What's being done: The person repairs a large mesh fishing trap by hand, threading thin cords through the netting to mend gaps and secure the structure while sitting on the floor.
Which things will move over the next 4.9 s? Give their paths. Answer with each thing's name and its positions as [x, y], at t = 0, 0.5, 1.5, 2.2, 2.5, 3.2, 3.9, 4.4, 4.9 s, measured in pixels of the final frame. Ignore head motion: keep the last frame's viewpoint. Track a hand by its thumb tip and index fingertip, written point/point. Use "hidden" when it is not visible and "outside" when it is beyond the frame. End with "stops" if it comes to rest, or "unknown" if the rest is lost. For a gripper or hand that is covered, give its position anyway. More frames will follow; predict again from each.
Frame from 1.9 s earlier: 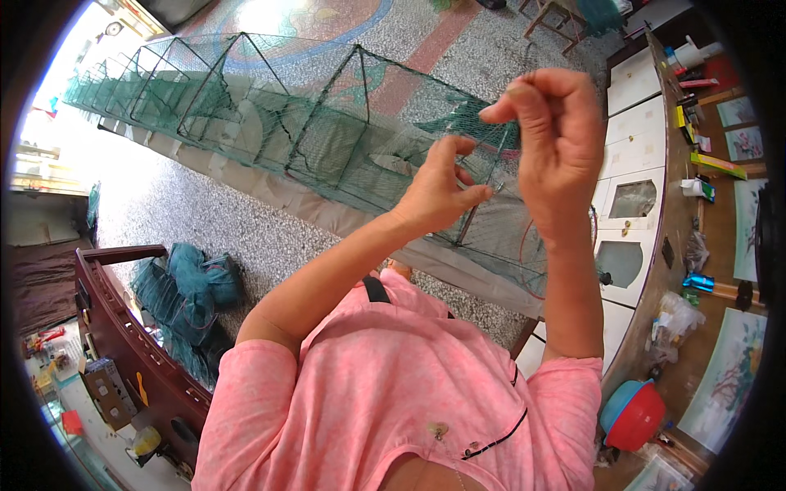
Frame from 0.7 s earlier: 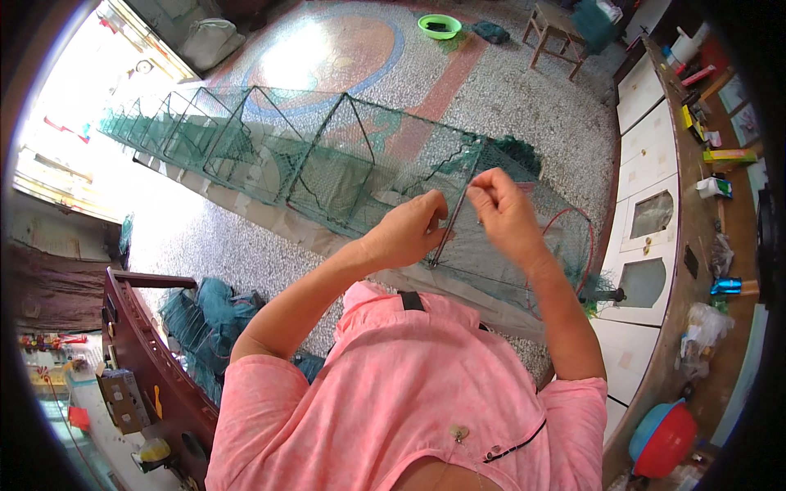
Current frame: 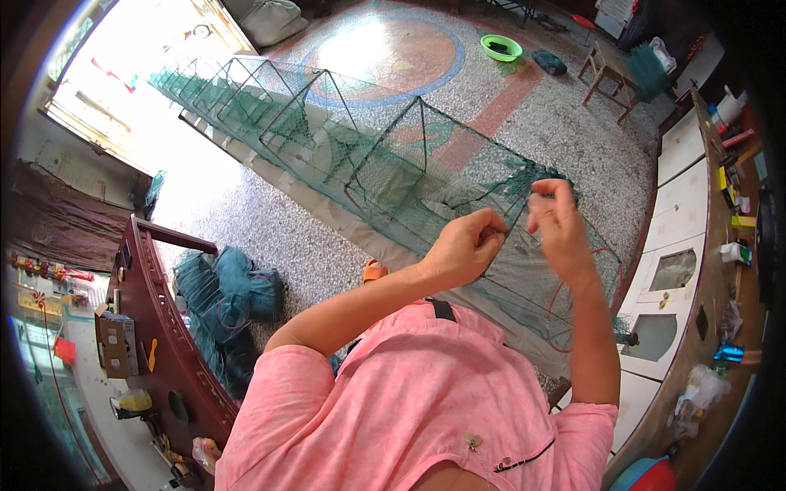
empty thin brown netting needle: [549, 223] [577, 231] [517, 211] hidden hidden [690, 293] hidden hidden hidden
thin green mending twine: [514, 222] [534, 228] hidden hidden hidden hidden hidden hidden hidden
left hand: [500, 239]/[503, 234] [502, 240]/[507, 234] [505, 242]/[500, 223] [515, 245]/[514, 203] [510, 240]/[509, 199] [504, 240]/[518, 212] [512, 237]/[527, 206] [525, 241]/[546, 210] [537, 250]/[551, 232]
right hand: [533, 200]/[537, 198] [569, 225]/[568, 222] [507, 206]/[511, 206] [476, 175]/[487, 173] [469, 133]/[475, 136] [753, 307]/[735, 325] [570, 272]/[573, 273] [576, 259]/[578, 259] [605, 324]/[596, 309]

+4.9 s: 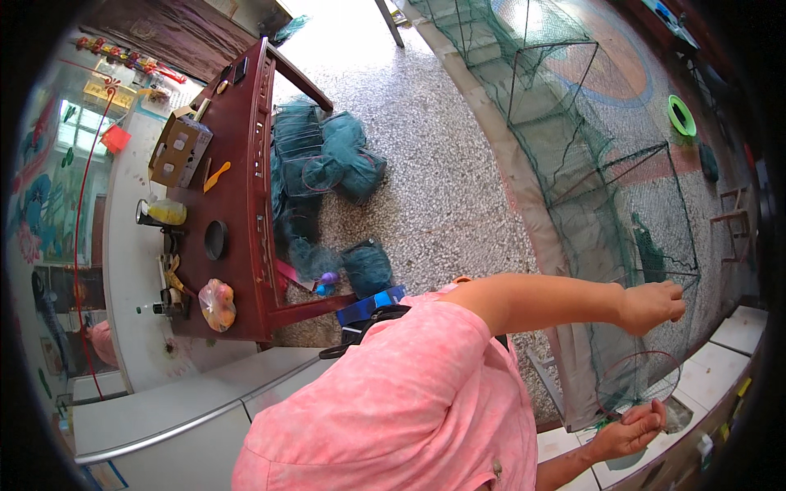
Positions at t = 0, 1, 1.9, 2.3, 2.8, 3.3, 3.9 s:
empty thin brown netting needle: hidden hidden [555, 459] [536, 466] [536, 481] outside outside
left hand: [654, 325]/[671, 322] [566, 304]/[585, 292] [567, 347]/[568, 352] [552, 324]/[560, 333] [564, 323]/[567, 333] [560, 310]/[562, 319] [564, 283]/[563, 284]
right hand: [658, 415]/[658, 400] [612, 330]/[600, 314] [559, 448]/[558, 443] [537, 455]/[536, 452] [542, 475]/[543, 471] outside outside

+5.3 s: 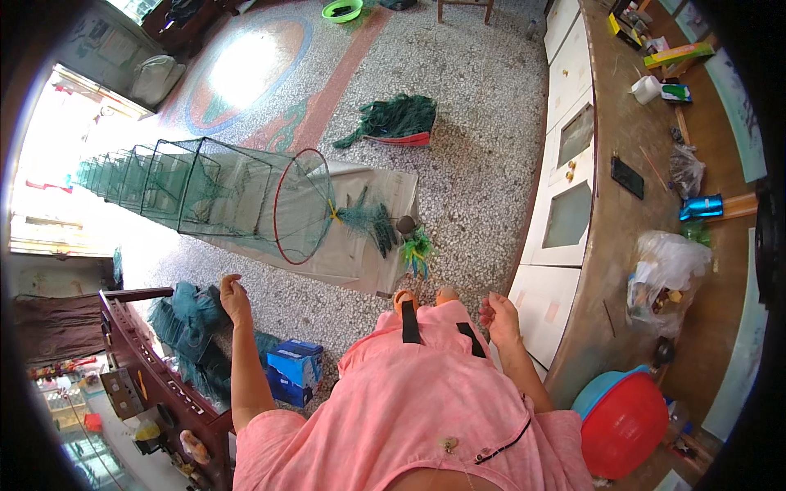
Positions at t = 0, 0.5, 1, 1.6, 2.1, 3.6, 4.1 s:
netting needle wound with green twine: hidden hidden hidden hidden hidden [377, 245] [213, 346]
left hand: [234, 282]/[240, 278] [312, 332]/[317, 329] [405, 336]/[407, 331] [414, 383]/[415, 379] [411, 449]/[413, 445] [295, 387]/[298, 382] [218, 356]/[222, 345]
right hand: [493, 293]/[491, 295] [500, 264]/[497, 265] [529, 247]/[527, 250] [521, 255]/[522, 255] [436, 304]/[435, 295] [365, 272]/[369, 275] [208, 342]/[212, 340]

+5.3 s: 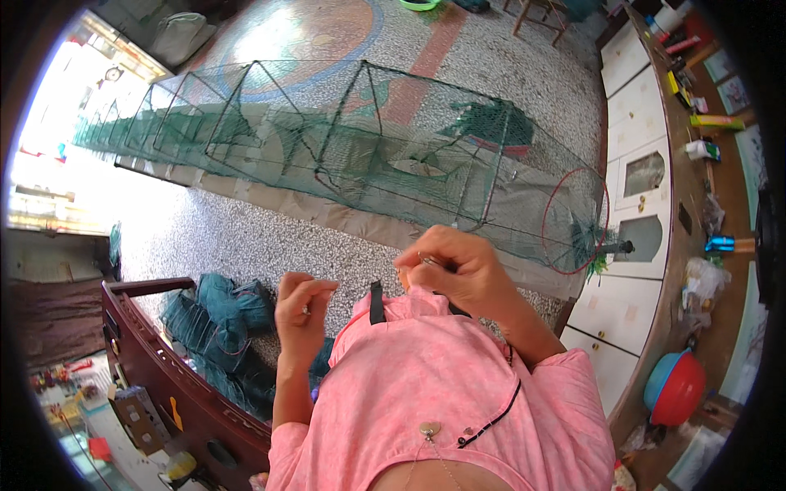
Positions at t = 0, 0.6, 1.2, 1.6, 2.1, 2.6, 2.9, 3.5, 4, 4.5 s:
netting needle wound with green twine: [432, 261] hidden hidden hidden hidden hidden hidden [434, 163] [484, 153] [498, 136]
thin green mending twine: hidden [452, 289] hidden hidden hidden hidden hidden [389, 189] [422, 187] [425, 180]
left hand: [328, 289]/[332, 283] [440, 291]/[450, 285] [512, 179]/[517, 171] [508, 169]/[510, 164] [504, 173]/[513, 166] [533, 137]/[541, 136] [416, 128]/[440, 127] [413, 196]/[422, 198] [410, 210]/[410, 182] [410, 205]/[410, 190]
right hand: [413, 282]/[402, 253] [456, 294]/[454, 293] [583, 249]/[579, 254] [601, 232]/[595, 237] [613, 231]/[601, 237] [630, 193]/[620, 198] [593, 136]/[587, 136] [402, 191]/[394, 182] [439, 183]/[439, 167] [442, 168]/[441, 158]

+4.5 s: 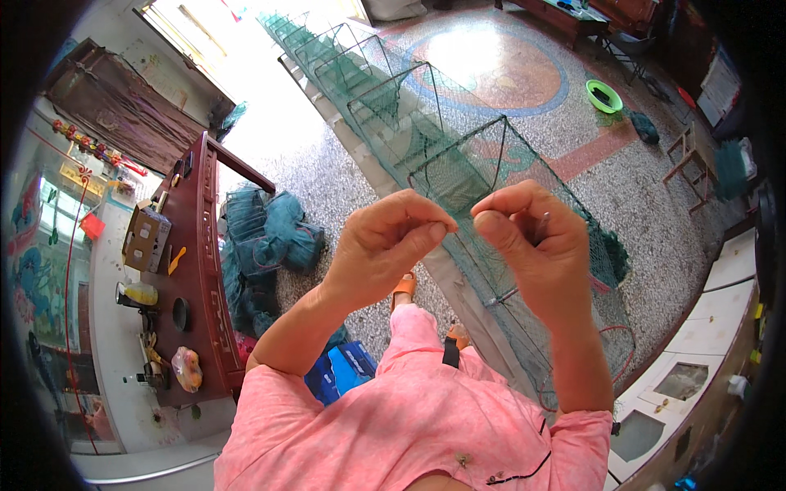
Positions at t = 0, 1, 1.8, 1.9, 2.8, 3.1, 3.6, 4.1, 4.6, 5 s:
netting needle wound with green twine: [540, 227] [519, 245] [495, 259] [491, 259] [529, 239] [517, 266] [499, 275] [523, 255] [531, 253] [528, 246]
thin green mending twine: [464, 223] [453, 229] [446, 226] [443, 224] [466, 233] [468, 231] [467, 232] [471, 243] [478, 235] [475, 229]
left hand: [443, 234]/[451, 224] [428, 224]/[434, 218] [437, 221]/[438, 214] [434, 215]/[433, 211] [457, 244]/[462, 239] [462, 235]/[465, 232] [451, 234]/[459, 233] [453, 242]/[455, 241] [467, 229]/[468, 233] [472, 235]/[474, 239]
right hand: [480, 222]/[486, 215] [472, 240]/[476, 231] [459, 249]/[458, 234] [457, 251]/[457, 238] [481, 239]/[475, 224] [481, 249]/[478, 223] [481, 254]/[484, 234] [494, 242]/[504, 237] [493, 238]/[489, 242] [482, 235]/[480, 232]

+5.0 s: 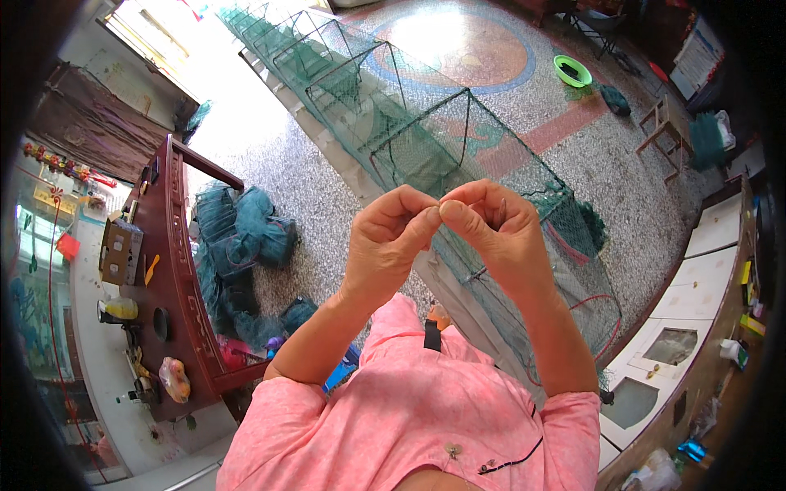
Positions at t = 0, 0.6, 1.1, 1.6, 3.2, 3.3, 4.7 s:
netting needle wound with green twine: [499, 218] [499, 214] [505, 223] [598, 311] [536, 235] [524, 244] hidden
thin green mending twine: [440, 205] [440, 209] [439, 218] [545, 262] [511, 245] [507, 236] hidden
left hand: [438, 212]/[440, 216] [414, 220]/[436, 217] [437, 234]/[444, 224] [494, 233]/[505, 237] [496, 255]/[499, 255] [496, 256]/[498, 256] [492, 285]/[498, 287]
right hand: [447, 210]/[446, 208] [445, 212]/[448, 212] [449, 222]/[451, 223] [617, 287]/[610, 301] [524, 240]/[538, 229] [516, 234]/[528, 229] [728, 393]/[735, 384]

